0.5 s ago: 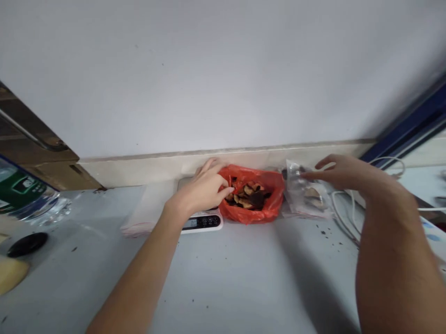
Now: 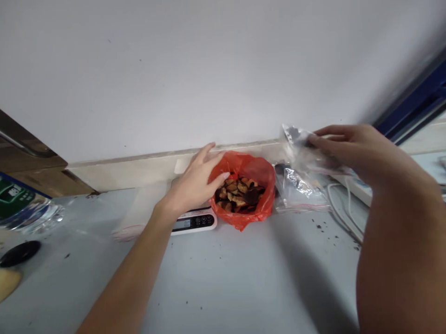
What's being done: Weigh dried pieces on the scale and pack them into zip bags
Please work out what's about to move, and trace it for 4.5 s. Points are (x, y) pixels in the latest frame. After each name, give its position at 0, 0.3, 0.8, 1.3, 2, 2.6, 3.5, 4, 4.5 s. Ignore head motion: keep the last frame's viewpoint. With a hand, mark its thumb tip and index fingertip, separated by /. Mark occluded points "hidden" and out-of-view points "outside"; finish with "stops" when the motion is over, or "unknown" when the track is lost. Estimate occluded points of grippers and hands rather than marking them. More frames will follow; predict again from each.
clear zip bag: (312, 153) (251, 166) (209, 159) (196, 182) (193, 186) (196, 182) (204, 165) (226, 146) (239, 148)
left hand: (228, 173)/(228, 153) (235, 159)/(231, 154) (191, 147)/(180, 152) (207, 184)/(197, 174) (193, 183)/(196, 198) (199, 187)/(203, 194) (185, 151)/(189, 152) (205, 140)/(200, 140) (223, 137)/(227, 137)

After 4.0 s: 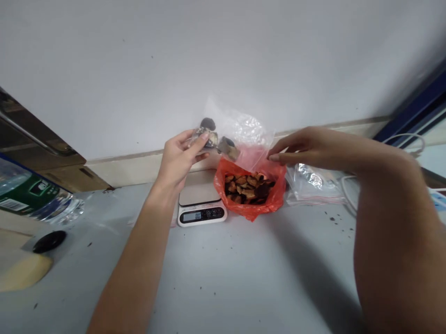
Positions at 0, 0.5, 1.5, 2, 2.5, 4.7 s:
clear zip bag: (236, 137) (250, 139) (255, 121) (239, 131) (227, 156) (150, 207)
left hand: (215, 132)/(209, 133) (233, 127)/(237, 128) (237, 157)/(234, 153) (224, 132)/(218, 134) (215, 132)/(208, 134) (174, 205)/(178, 186)
right hand: (264, 164)/(269, 167) (263, 162)/(263, 164) (259, 148)/(264, 152) (264, 161)/(268, 161) unknown

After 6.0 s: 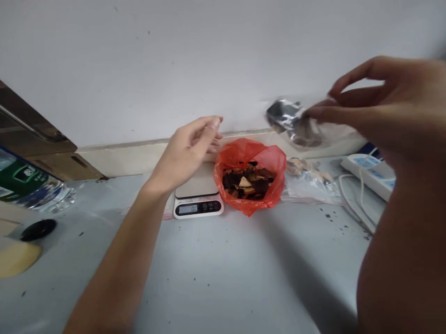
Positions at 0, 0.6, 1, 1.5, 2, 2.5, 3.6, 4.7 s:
clear zip bag: (310, 123) (210, 163) (202, 160) (199, 174) (199, 166) (208, 162) (241, 131) (195, 130)
left hand: (221, 118)/(227, 123) (196, 141)/(188, 133) (181, 141)/(172, 135) (213, 171)/(213, 181) (188, 161)/(191, 168) (205, 144)/(207, 152) (221, 120)/(224, 110) (179, 118)/(173, 128)
right hand: (306, 114)/(324, 104) (230, 159)/(250, 163) (223, 159)/(243, 162) (200, 166)/(225, 168) (218, 165)/(229, 164) (218, 179)/(203, 159) (260, 152)/(255, 151) (228, 134)/(232, 133)

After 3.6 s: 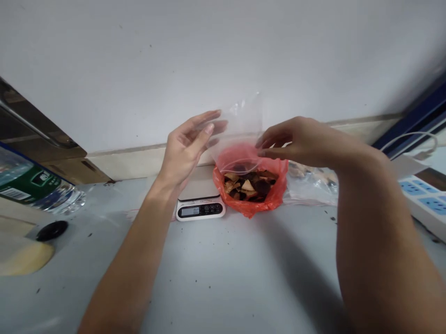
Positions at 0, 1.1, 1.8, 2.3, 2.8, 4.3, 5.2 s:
clear zip bag: (238, 135) (193, 136) (136, 202) (147, 200) (151, 202) stops
clear zip bag: (311, 185) (311, 185) (311, 185) (311, 185) (311, 185) (317, 133) (207, 171)
left hand: (218, 125)/(222, 115) (178, 125)/(174, 134) (141, 176)/(139, 189) (152, 193)/(151, 183) (175, 198)/(176, 180) (232, 138)/(238, 143) (189, 148)/(186, 130)
right hand: (259, 155)/(254, 153) (226, 138)/(230, 137) (151, 200)/(151, 206) (155, 218)/(153, 219) (162, 234)/(162, 238) (317, 130)/(321, 124) (230, 181)/(250, 177)

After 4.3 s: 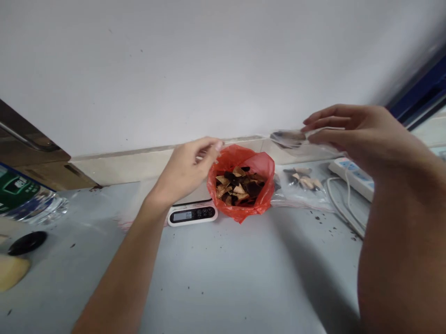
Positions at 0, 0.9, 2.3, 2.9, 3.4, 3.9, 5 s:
clear zip bag: (300, 141) (197, 177) (193, 177) (215, 156) (221, 156) (218, 135) (128, 206)
left hand: (223, 144)/(229, 148) (181, 153)/(178, 135) (191, 146)/(194, 151) (200, 140)/(194, 134) (218, 139)/(220, 137) (211, 139)/(205, 139) (131, 173)/(133, 193)
right hand: (301, 137)/(304, 132) (221, 185)/(240, 181) (212, 196)/(197, 163) (250, 181)/(249, 181) (246, 164)/(251, 166) (240, 165)/(244, 162) (130, 204)/(126, 208)

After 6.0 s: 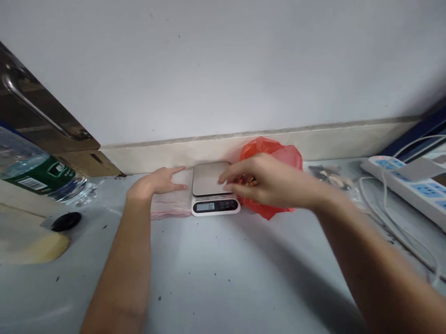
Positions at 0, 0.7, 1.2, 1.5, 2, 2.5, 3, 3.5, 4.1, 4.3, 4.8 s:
clear zip bag: (333, 182) (333, 182) (349, 163) (323, 142) (252, 146) (238, 167) (234, 172) (229, 172) (234, 175) (234, 155) (268, 148)
left hand: (190, 186)/(187, 168) (258, 172)/(265, 173) (259, 173)/(264, 176) (251, 113)/(251, 129) (236, 145)/(223, 121) (245, 163)/(233, 166) (236, 169)/(242, 178) (231, 166)/(235, 174) (244, 156)/(246, 162) (229, 125)/(226, 130) (248, 127)/(228, 115)
right hand: (228, 187)/(219, 196) (312, 177)/(322, 166) (349, 164)/(350, 162) (308, 134)/(309, 136) (275, 148)/(286, 155) (247, 164)/(261, 163) (237, 168)/(251, 169) (234, 165)/(246, 167) (248, 174)/(249, 174) (242, 176)/(227, 142) (293, 170)/(297, 174)

